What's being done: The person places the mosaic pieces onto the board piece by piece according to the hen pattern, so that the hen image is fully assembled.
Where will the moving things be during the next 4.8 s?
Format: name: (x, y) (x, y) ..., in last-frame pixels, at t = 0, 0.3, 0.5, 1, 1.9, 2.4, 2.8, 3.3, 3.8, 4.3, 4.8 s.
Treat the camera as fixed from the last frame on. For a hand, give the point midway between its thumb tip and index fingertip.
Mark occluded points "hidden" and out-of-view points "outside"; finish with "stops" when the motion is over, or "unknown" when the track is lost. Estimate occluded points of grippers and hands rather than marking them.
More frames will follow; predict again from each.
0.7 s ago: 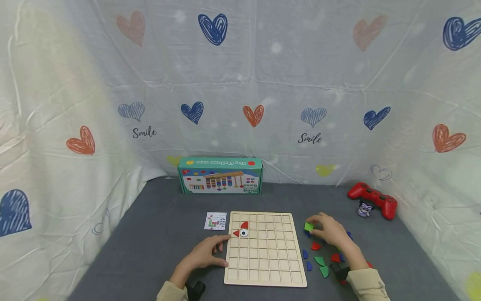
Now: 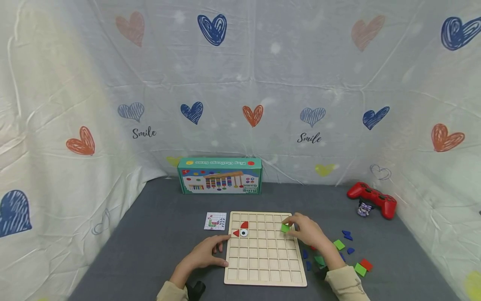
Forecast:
light green square tile: (285, 228) (277, 229) (272, 231) (259, 234) (244, 240) stops
right hand: (283, 229) (275, 231) (269, 232) (257, 235) (240, 242) (241, 243) (242, 242) (247, 242) (259, 243) (276, 244) (297, 243)

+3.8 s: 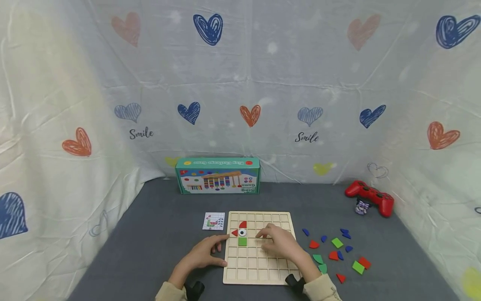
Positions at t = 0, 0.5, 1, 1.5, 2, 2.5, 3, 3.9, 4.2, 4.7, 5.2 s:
light green square tile: (337, 242) (337, 242) (337, 242) (337, 242) (337, 242) (336, 243) (329, 240) (298, 239) (286, 243) (269, 247) (256, 248)
right hand: (258, 243) (275, 243) (295, 242) (317, 243) (329, 246) (334, 247) (327, 243) (294, 242) (283, 245) (266, 250) (252, 251)

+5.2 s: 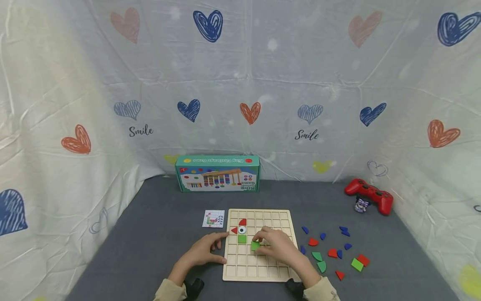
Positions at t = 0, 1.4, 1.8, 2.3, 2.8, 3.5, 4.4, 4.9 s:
light green square tile: (256, 246) (242, 249) stops
right hand: (252, 248) (239, 251) (239, 251) (242, 251) (253, 248) (278, 249) (310, 255) (314, 259)

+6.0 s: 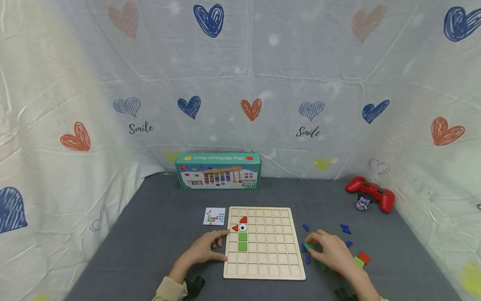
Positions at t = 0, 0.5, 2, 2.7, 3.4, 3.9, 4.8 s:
dark green quarter-circle tile: (309, 246) (290, 242) (244, 255) stops
right hand: (305, 249) (287, 244) (241, 256) (242, 257) (263, 249) (282, 247) (328, 258)

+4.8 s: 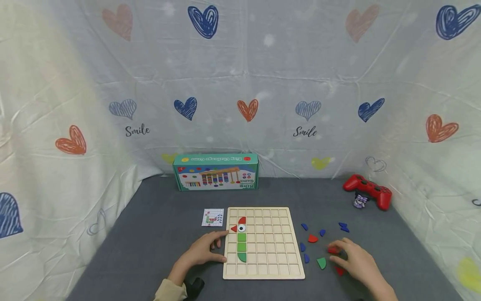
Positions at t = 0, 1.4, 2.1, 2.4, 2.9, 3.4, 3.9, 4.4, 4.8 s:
light green square tile: hidden (357, 262) (355, 265) (353, 265) (343, 257) (319, 252) (296, 252) (273, 255) (261, 255)
right hand: (327, 256) (353, 267) (352, 272) (350, 268) (340, 261) (316, 255) (293, 255) (271, 257) (258, 257)

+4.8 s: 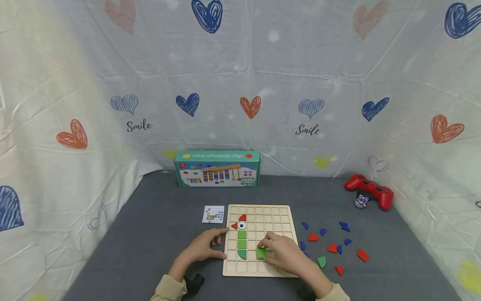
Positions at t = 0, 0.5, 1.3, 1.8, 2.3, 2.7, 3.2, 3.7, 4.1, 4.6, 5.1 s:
light green square tile: (262, 253) (254, 255) stops
dark green quarter-circle tile: (322, 261) (322, 261) (322, 261) (322, 261) (322, 261) (322, 261) (323, 263) (313, 257) (301, 254) (286, 250) (271, 251)
right hand: (258, 255) (251, 257) (254, 257) (274, 257) (298, 259) (314, 265) (318, 267) (308, 260) (297, 258) (282, 254) (267, 255)

